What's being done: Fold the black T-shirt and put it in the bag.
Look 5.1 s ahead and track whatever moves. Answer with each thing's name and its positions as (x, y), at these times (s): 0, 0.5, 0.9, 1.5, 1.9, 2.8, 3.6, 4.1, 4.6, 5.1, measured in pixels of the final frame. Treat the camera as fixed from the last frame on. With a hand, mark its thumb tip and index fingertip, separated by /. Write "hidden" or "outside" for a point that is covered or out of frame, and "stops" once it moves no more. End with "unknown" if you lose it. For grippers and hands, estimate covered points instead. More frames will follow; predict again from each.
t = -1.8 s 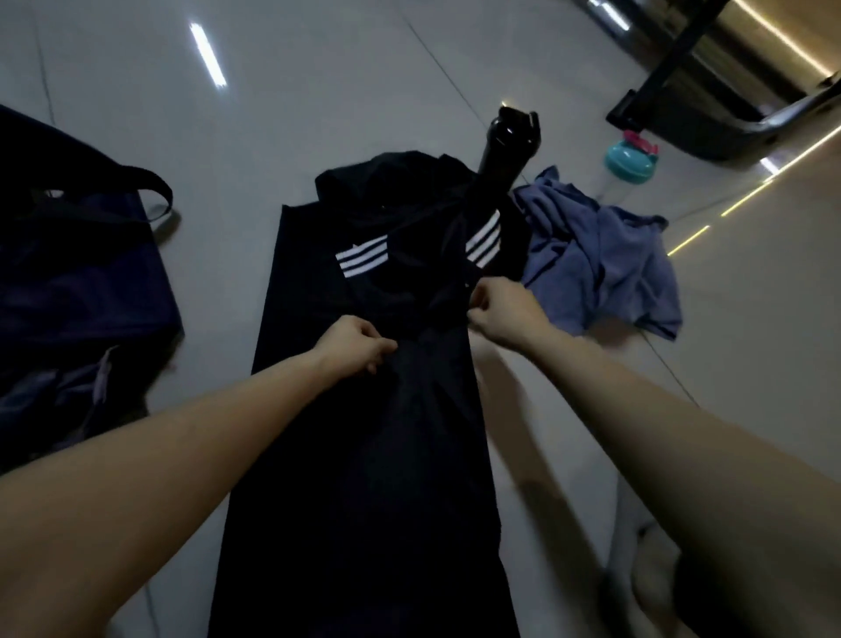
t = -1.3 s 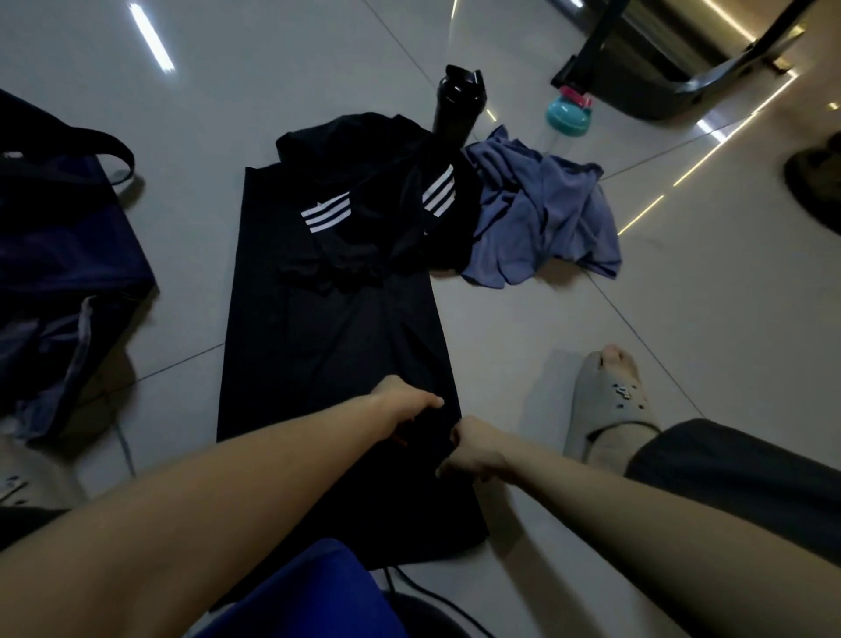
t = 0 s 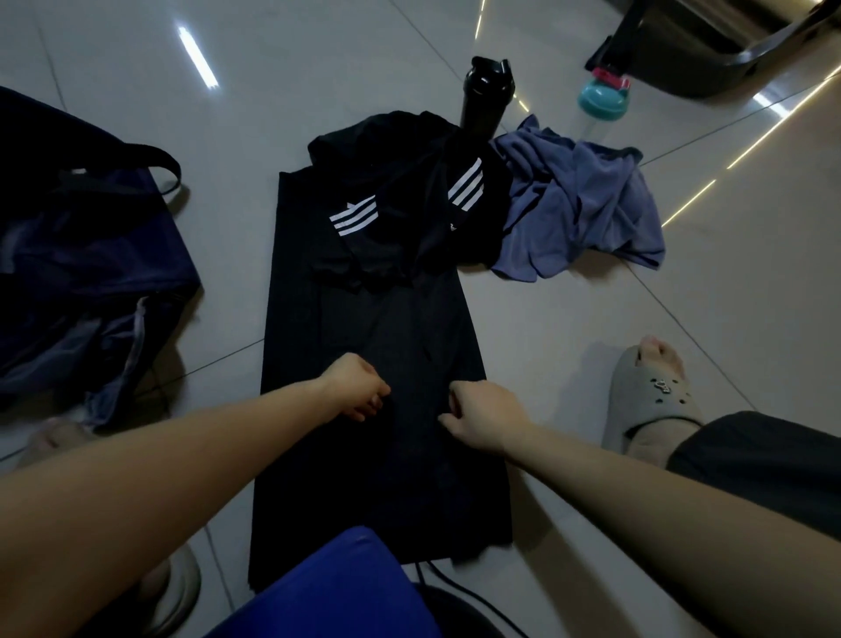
black T-shirt with white sleeve stripes: (374, 362) (376, 358) (373, 368) (376, 364) (378, 352) (381, 274) (374, 313) (374, 303) stops
left hand: (385, 388)/(382, 393) (337, 412)/(321, 412) (306, 462)/(288, 450) (374, 409)/(362, 406) (307, 270)/(298, 266) (277, 125)/(278, 131) (403, 286)/(393, 297) (454, 368)/(455, 368) (454, 382)/(469, 372) (441, 411)/(419, 394)
right hand: (440, 414)/(458, 413) (456, 440)/(459, 437) (461, 514)/(457, 498) (474, 487)/(487, 479) (436, 238)/(446, 235) (442, 120)/(442, 116) (487, 260)/(489, 270) (488, 351)/(496, 364) (482, 374)/(483, 375) (482, 387)/(486, 393)

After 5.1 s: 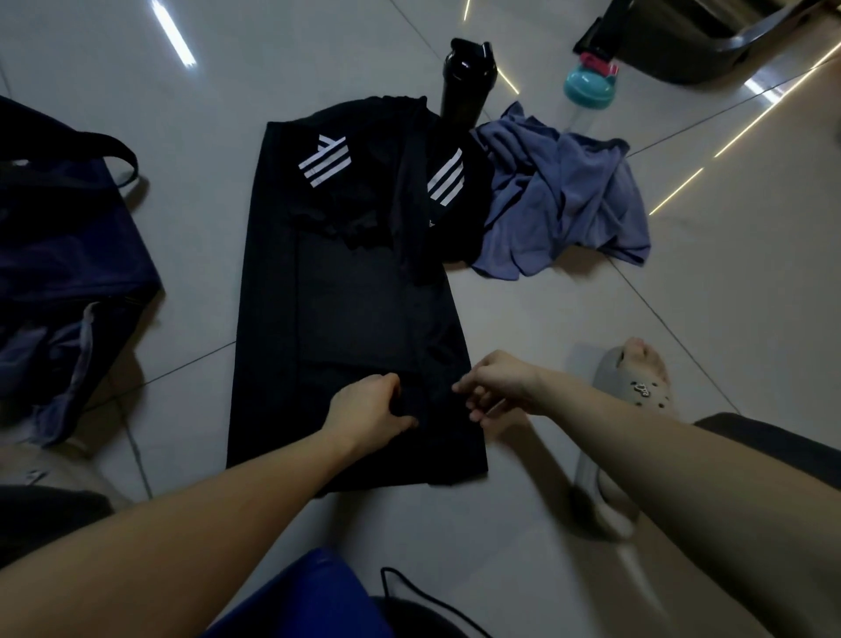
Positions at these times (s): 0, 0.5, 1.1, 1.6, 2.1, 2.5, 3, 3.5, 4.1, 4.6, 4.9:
black T-shirt with white sleeve stripes: (348, 300) (349, 298) (355, 296) (355, 299) (347, 300) (346, 294) (340, 290) (343, 281) (363, 312) (361, 312) (357, 306)
left hand: (418, 418)/(395, 400) (409, 422)/(387, 385) (410, 425)/(388, 385) (463, 456)/(473, 427) (480, 367)/(447, 372) (446, 318)/(439, 321) (418, 299)/(416, 302) (414, 278)/(414, 284) (412, 211)/(422, 232) (367, 187)/(361, 184) (348, 163)/(343, 161)
right hand: (460, 393)/(464, 398) (446, 420)/(460, 421) (522, 403)/(522, 408) (512, 440)/(510, 436) (455, 456)/(476, 442) (430, 471)/(455, 465) (403, 477)/(416, 482) (429, 349)/(440, 353) (437, 277)/(446, 289) (444, 241)/(454, 254) (424, 132)/(414, 122)

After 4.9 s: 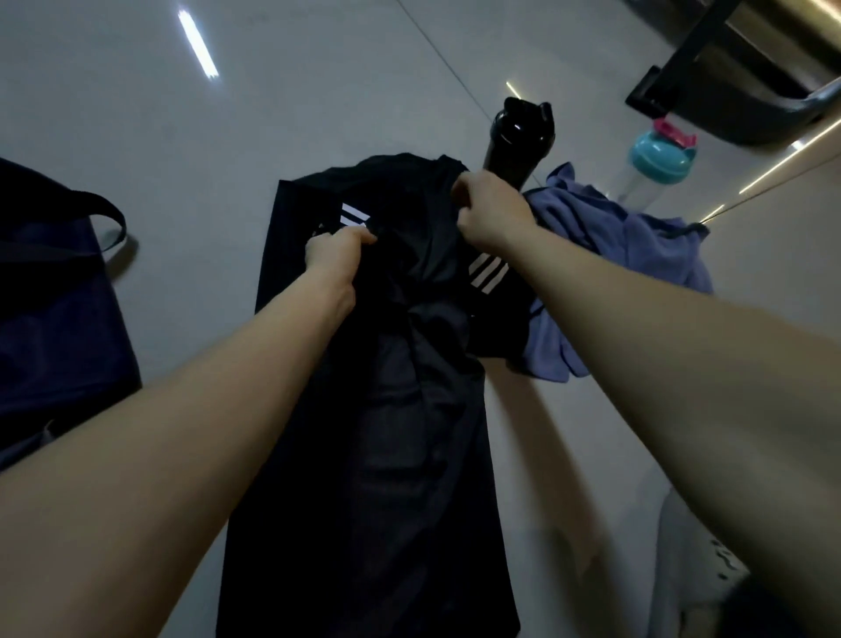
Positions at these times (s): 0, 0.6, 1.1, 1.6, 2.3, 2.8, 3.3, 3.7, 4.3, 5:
black T-shirt with white sleeve stripes: (374, 414) (370, 409) (366, 403) (367, 398) (362, 413) (371, 431) (368, 424) (359, 426) (356, 475) (355, 529)
left hand: (375, 244)/(368, 237) (341, 222)/(348, 216) (334, 237)/(339, 240) (350, 256)/(339, 263) (416, 543)/(438, 505) outside/(289, 629) outside/(289, 621) (261, 600)/(289, 596) outside (238, 574)/(248, 584)
right hand: (468, 210)/(456, 195) (473, 173)/(472, 170) (471, 178)/(483, 177) (485, 174)/(490, 183) (468, 300)/(478, 300) outside/(466, 608) outside/(479, 636) (478, 603)/(480, 610) outside (479, 549)/(479, 549)

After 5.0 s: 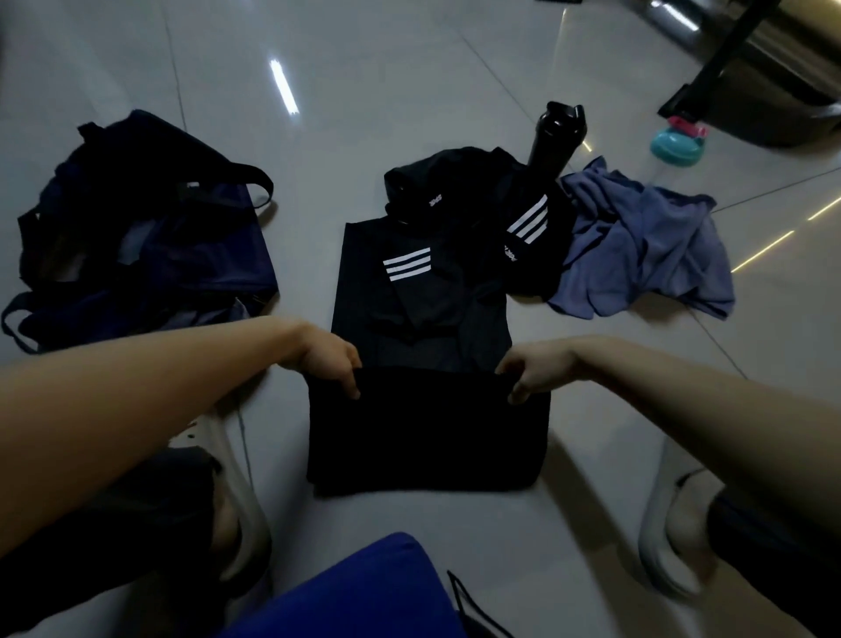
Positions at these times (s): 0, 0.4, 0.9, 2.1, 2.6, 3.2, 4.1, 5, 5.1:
black T-shirt with white sleeve stripes: (427, 375) (423, 349) (422, 349) (422, 343) (423, 343) (426, 339) (438, 404) (430, 391) (430, 391)
left hand: (349, 395)/(356, 401) (349, 342)/(356, 350) (337, 346)/(335, 349) (380, 385)/(370, 332) (334, 461)/(342, 432) (316, 427)/(325, 426) (318, 357)/(324, 365) (342, 323)/(333, 339) (340, 322)/(331, 336)
right hand: (514, 399)/(514, 399) (510, 341)/(498, 349) (494, 340)/(494, 340) (484, 378)/(501, 336) (508, 443)/(496, 425) (523, 420)/(506, 413) (546, 358)/(531, 370) (517, 332)/(518, 333) (517, 329)/(518, 331)

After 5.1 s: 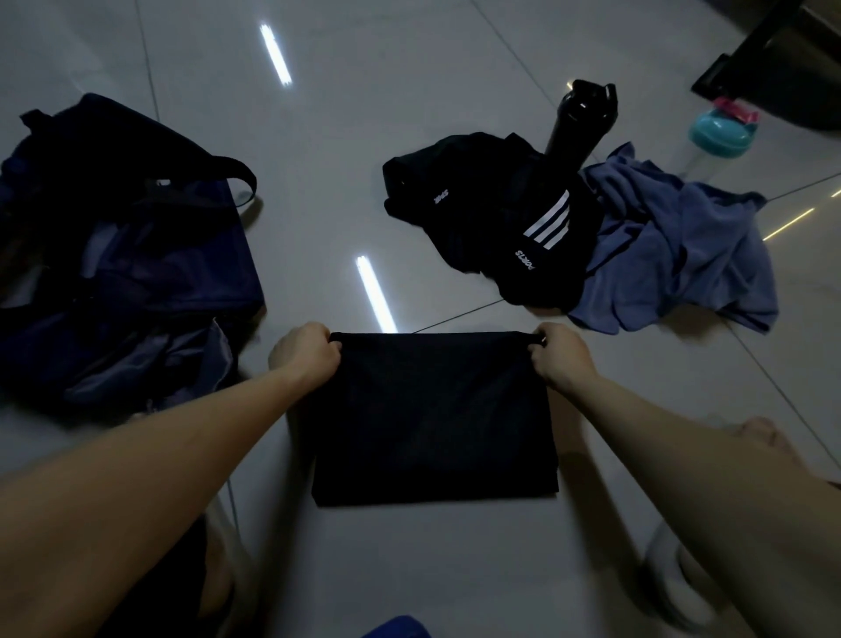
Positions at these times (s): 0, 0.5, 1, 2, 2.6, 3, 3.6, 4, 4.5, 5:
black T-shirt with white sleeve stripes: (436, 417) (437, 417) (438, 416) (438, 276) (434, 404) (441, 411) (445, 412) (438, 412) (439, 410) (451, 414)
left hand: (335, 340)/(325, 356) (397, 414)/(392, 360) (371, 380)/(363, 343) (338, 271)/(344, 269) (352, 453)/(344, 435) (363, 471)/(352, 452) (391, 414)/(374, 347) (377, 349)/(371, 307) (379, 348)/(371, 333) (375, 385)/(373, 382)
right hand: (534, 347)/(534, 348) (482, 417)/(472, 377) (506, 388)/(513, 359) (534, 276)/(541, 282) (498, 457)/(520, 441) (514, 469)/(511, 444) (514, 414)/(534, 373) (503, 380)/(508, 343) (473, 372)/(472, 356) (434, 360)/(428, 347)

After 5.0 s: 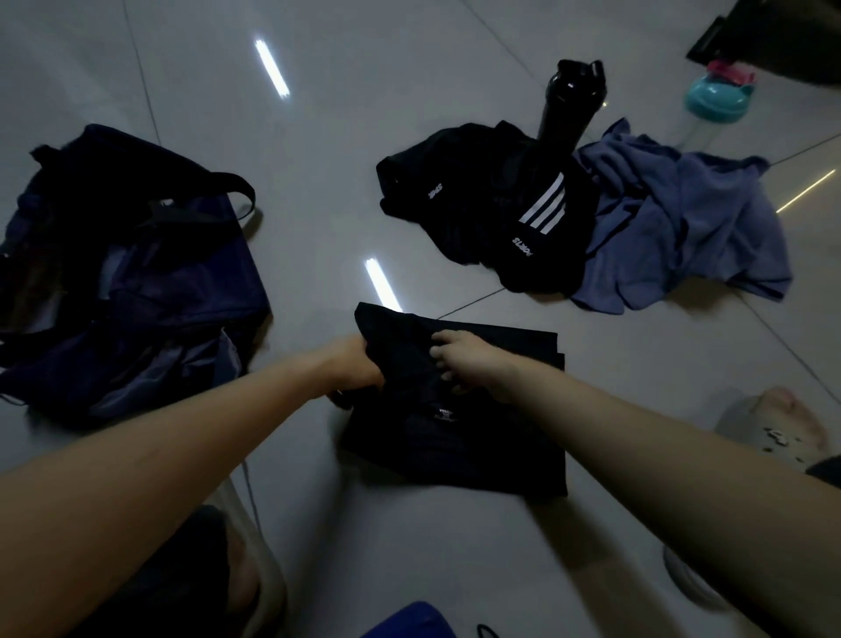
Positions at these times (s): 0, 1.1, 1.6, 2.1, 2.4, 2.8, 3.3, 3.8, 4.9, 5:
black T-shirt with white sleeve stripes: (457, 405) (517, 410) (505, 415) (488, 408) (486, 400) (479, 402) (471, 405) (477, 414) (434, 259) (437, 239)
left hand: (380, 382)/(378, 379) (520, 405)/(511, 381) (483, 352)/(491, 332) (480, 321)/(461, 331) (462, 314)/(452, 325) (437, 315)/(430, 303) (486, 386)/(463, 327) (442, 362)/(425, 330) (395, 256)/(393, 236) (393, 251)/(393, 228)
right hand: (436, 353)/(431, 341) (542, 337)/(544, 341) (534, 372)/(539, 368) (526, 413)/(533, 422) (528, 404)/(519, 403) (518, 405)/(536, 415) (500, 402)/(490, 357) (499, 378)/(488, 362) (481, 251)/(467, 238) (481, 249)/(477, 249)

